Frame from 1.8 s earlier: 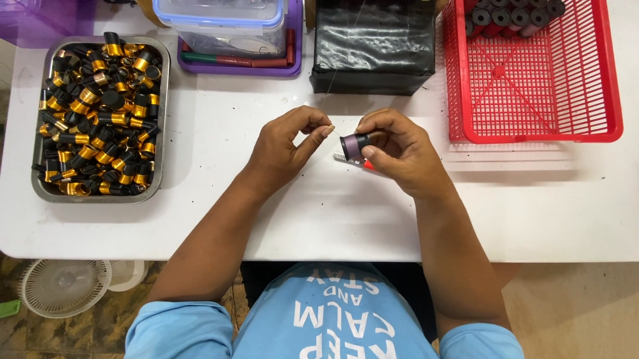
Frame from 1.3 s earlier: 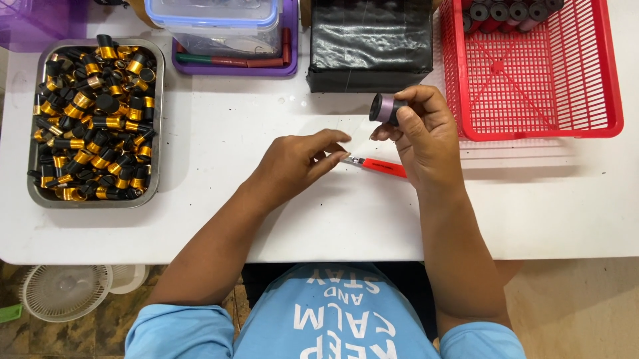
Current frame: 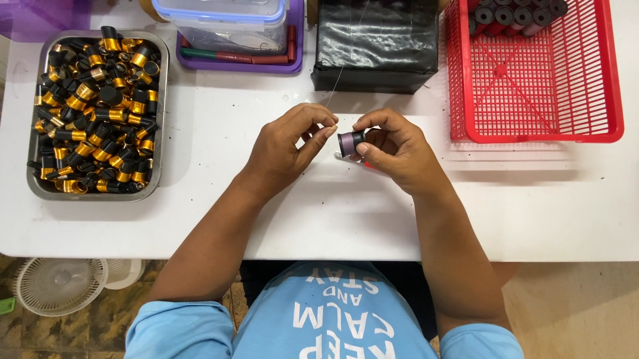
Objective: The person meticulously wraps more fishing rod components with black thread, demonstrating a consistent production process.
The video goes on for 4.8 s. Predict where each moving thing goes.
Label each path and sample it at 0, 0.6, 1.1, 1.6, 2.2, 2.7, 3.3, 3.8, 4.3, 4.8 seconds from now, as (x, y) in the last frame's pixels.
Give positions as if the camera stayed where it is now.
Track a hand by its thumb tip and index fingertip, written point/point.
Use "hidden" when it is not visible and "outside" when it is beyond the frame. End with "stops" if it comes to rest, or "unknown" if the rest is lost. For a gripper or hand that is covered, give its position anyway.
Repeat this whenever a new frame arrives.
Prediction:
black spool with purple band: (350, 144) (366, 139) (392, 109) (354, 135) (346, 141) (344, 145) (347, 149) (358, 144) (358, 134) (381, 117)
left hand: (331, 127)/(331, 127) (339, 138)/(343, 120) (345, 162)/(351, 156) (330, 132)/(329, 134) (326, 125)/(326, 128) (325, 122)/(327, 123) (331, 129)/(332, 130) (334, 133)/(335, 133) (341, 138)/(345, 133) (334, 144)/(334, 131)
right hand: (357, 151)/(354, 130) (373, 142)/(373, 123) (403, 109)/(406, 97) (360, 141)/(363, 123) (352, 145)/(352, 131) (350, 152)/(350, 135) (353, 155)/(351, 138) (365, 154)/(356, 126) (354, 148)/(365, 129) (372, 123)/(381, 94)

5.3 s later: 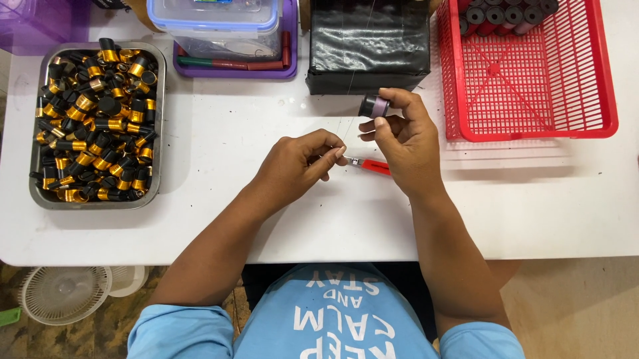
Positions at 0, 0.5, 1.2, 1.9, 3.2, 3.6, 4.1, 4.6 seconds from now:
black spool with purple band: (375, 107) (378, 101) (379, 106) (340, 150) (360, 132) (337, 162) (358, 121) (364, 115)
left hand: (338, 153)/(343, 152) (343, 154)/(347, 157) (331, 144)/(333, 139) (301, 111)/(299, 108) (325, 141)/(333, 121) (311, 119)/(302, 104) (324, 140)/(321, 142) (329, 142)/(328, 135)
right hand: (379, 122)/(380, 93) (382, 117)/(386, 90) (392, 114)/(387, 96) (349, 160)/(344, 140) (371, 140)/(367, 119) (347, 172)/(340, 150) (360, 140)/(369, 116) (367, 132)/(376, 109)

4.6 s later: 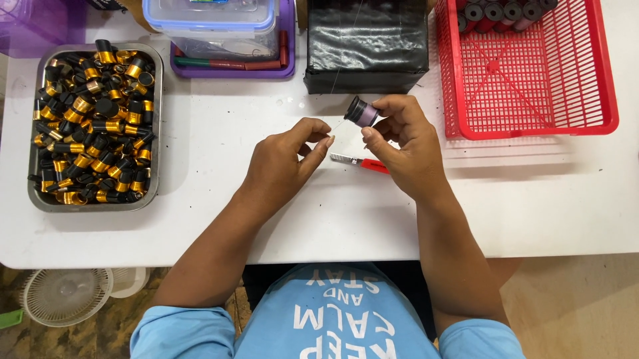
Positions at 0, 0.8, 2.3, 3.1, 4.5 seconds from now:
black spool with purple band: (362, 113) (353, 140) (360, 115) (341, 172) (364, 112)
left hand: (327, 140)/(327, 133) (319, 143)/(328, 114) (322, 141)/(323, 133) (311, 130)/(317, 105) (322, 140)/(323, 136)
right hand: (366, 130)/(375, 106) (367, 152)/(363, 126) (364, 133)/(376, 111) (357, 177)/(347, 156) (366, 130)/(378, 108)

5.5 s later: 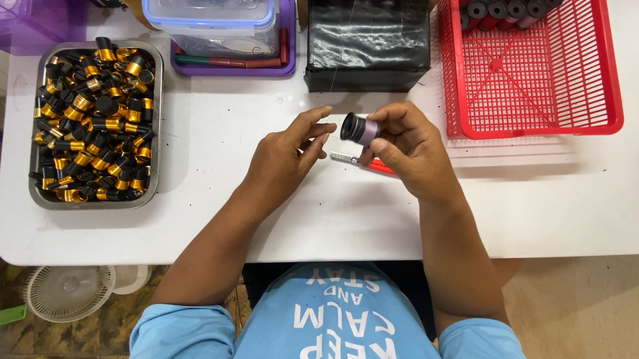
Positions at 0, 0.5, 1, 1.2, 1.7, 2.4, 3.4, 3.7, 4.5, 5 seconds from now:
black spool with purple band: (360, 130) (335, 170) (349, 131) (354, 123) (369, 112) (368, 130) (358, 123) (362, 117) (379, 105) (376, 113)
left hand: (323, 137)/(329, 110) (311, 122)/(306, 96) (315, 134)/(316, 131) (319, 138)/(318, 136) (329, 143)/(327, 126) (321, 143)/(329, 116) (317, 139)/(318, 137) (320, 140)/(322, 136) (329, 150)/(331, 131) (327, 149)/(331, 126)
right hand: (374, 143)/(373, 117) (350, 177)/(342, 159) (354, 149)/(359, 124) (357, 142)/(365, 118) (372, 130)/(383, 107) (383, 145)/(383, 118) (363, 141)/(367, 116) (368, 136)/(372, 111) (384, 123)/(392, 98) (384, 127)/(388, 103)

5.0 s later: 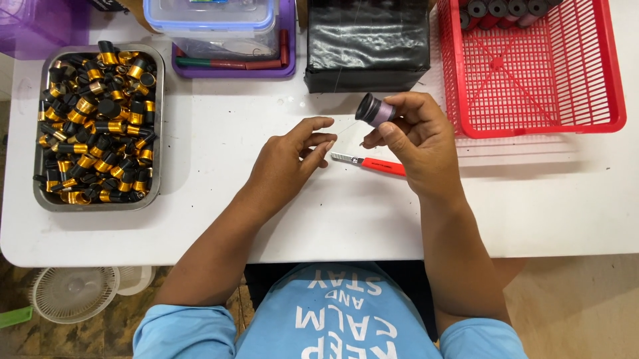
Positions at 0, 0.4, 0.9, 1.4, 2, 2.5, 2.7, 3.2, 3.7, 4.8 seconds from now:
black spool with purple band: (375, 111) (345, 174) (350, 132) (365, 113) (363, 119) (343, 173) (333, 181) (356, 120) (359, 119) (342, 142)
left hand: (327, 147)/(331, 124) (314, 131)/(313, 105) (306, 129)/(308, 129) (317, 142)/(319, 142) (321, 146)/(326, 121) (310, 138)/(317, 108) (308, 129)/(306, 101) (316, 143)/(317, 139) (318, 144)/(319, 115) (307, 131)/(310, 123)
right hand: (384, 125)/(388, 100) (356, 183)/(348, 158) (353, 149)/(356, 123) (365, 130)/(375, 107) (368, 136)/(376, 111) (356, 185)/(351, 157) (343, 192)/(338, 170) (356, 138)/(366, 116) (362, 138)/(374, 114) (348, 160)/(349, 134)

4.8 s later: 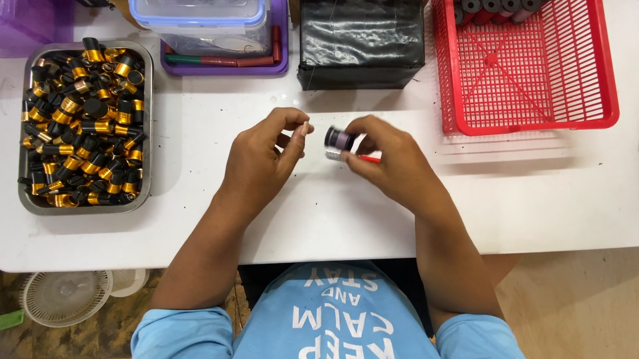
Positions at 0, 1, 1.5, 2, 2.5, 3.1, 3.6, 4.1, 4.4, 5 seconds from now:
black spool with purple band: (339, 140) (363, 113) (353, 153) (341, 138) (357, 113) (359, 115) (356, 133) (338, 142) (352, 116) (357, 111)
left hand: (304, 129)/(307, 121) (315, 140)/(317, 115) (310, 137)/(316, 111) (305, 129)/(306, 129) (313, 138)/(314, 137) (316, 140)/(318, 127) (312, 141)/(318, 120) (308, 132)/(309, 131) (315, 137)/(315, 137) (317, 139)/(316, 139)
right hand: (346, 158)/(346, 132) (367, 130)/(380, 105) (365, 165)/(363, 139) (346, 156)/(349, 130) (356, 130)/(367, 109) (364, 132)/(375, 108) (366, 150)/(368, 121) (345, 160)/(344, 136) (353, 134)/(363, 113) (358, 128)/(372, 107)

